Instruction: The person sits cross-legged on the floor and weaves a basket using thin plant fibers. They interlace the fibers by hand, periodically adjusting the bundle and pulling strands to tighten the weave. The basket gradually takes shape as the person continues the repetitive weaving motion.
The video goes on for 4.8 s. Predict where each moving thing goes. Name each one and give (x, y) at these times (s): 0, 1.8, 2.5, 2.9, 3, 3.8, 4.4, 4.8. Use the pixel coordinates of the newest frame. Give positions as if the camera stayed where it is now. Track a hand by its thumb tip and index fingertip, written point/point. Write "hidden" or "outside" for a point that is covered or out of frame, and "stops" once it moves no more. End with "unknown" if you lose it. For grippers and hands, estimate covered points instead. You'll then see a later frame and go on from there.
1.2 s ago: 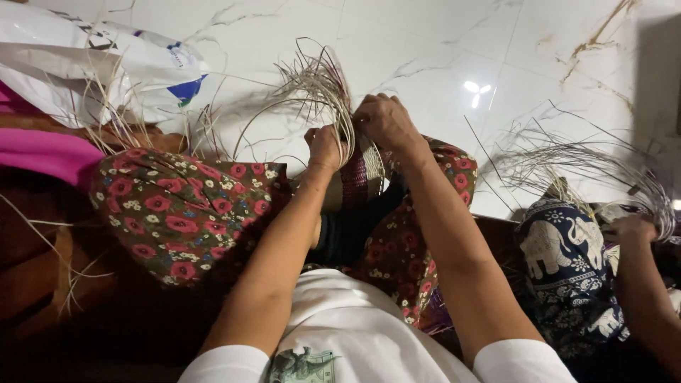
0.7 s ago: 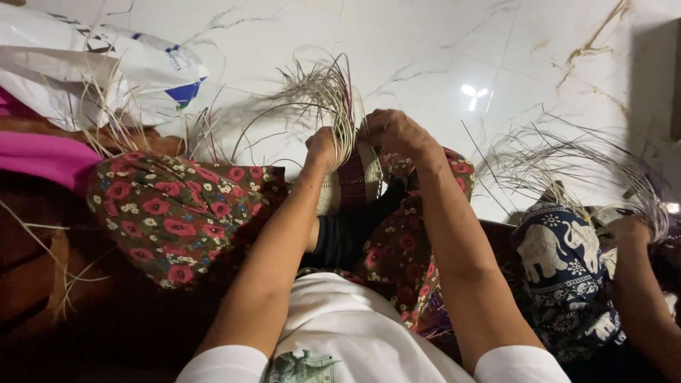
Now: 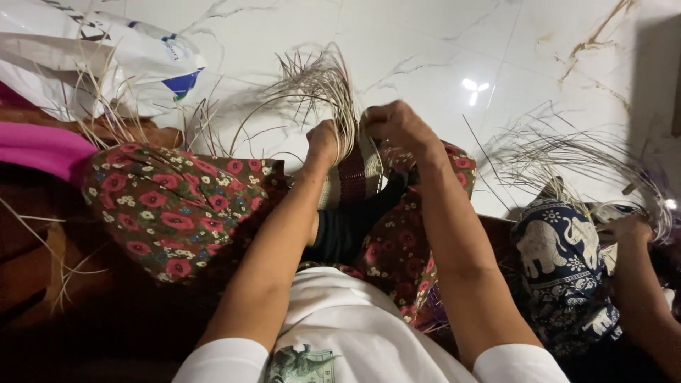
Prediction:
partly woven cream and maroon basket with loose fibers: (352, 170) (334, 175) (335, 171) (331, 179) (335, 175) (351, 171) (345, 170) (345, 172)
left hand: (333, 142)/(335, 144) (298, 73)/(300, 64) (253, 56)/(242, 40) unknown
right hand: (363, 134)/(358, 130) (362, 176)/(348, 178) (401, 223)/(390, 228) (439, 204)/(428, 189) (446, 231)/(396, 210) (370, 129)/(364, 128) (358, 117)/(354, 110) (361, 123)/(359, 121)

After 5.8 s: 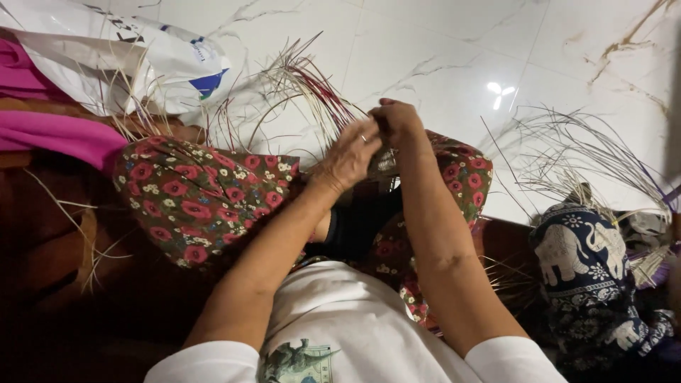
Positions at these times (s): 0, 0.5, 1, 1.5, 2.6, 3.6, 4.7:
partly woven cream and maroon basket with loose fibers: (364, 170) (354, 161) (369, 166) (373, 176) stops
left hand: (383, 149)/(380, 150) (389, 181)/(406, 170) (368, 139)/(378, 134) (382, 138)/(376, 135) (366, 127)/(367, 138) (364, 119)/(361, 121) (362, 119)/(357, 122)
right hand: (369, 108)/(377, 100) (504, 59)/(504, 49) (366, 126)/(368, 131) (363, 134)/(363, 137) (365, 94)/(361, 101) (361, 105)/(368, 116) (369, 116)/(372, 115)

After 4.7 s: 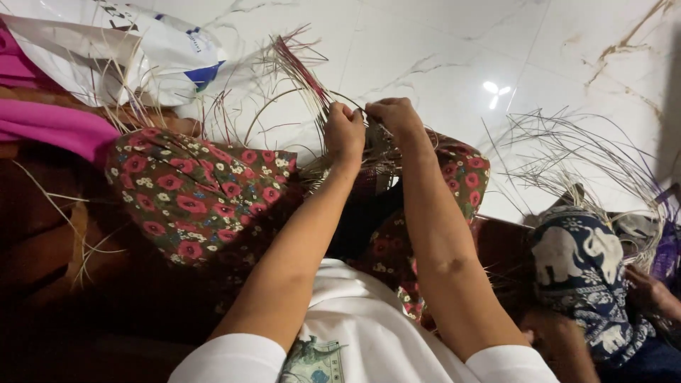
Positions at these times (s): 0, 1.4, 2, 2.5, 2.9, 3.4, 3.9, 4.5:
partly woven cream and maroon basket with loose fibers: (367, 168) (360, 173) (347, 170) (351, 171) (358, 179) (350, 180) stops
left hand: (359, 114)/(354, 117) (367, 106)/(373, 134) (313, 155)/(318, 156) (319, 149)/(314, 148) (321, 161)/(318, 159) (318, 165)/(325, 168) (185, 110)/(179, 107) (132, 124)/(133, 138)
right hand: (366, 112)/(369, 111) (430, 82)/(416, 75) (365, 112)/(372, 116) (380, 137)/(380, 138) (394, 162)/(393, 160) (383, 164)/(387, 166) (388, 155)/(391, 160) (387, 156)/(391, 160)

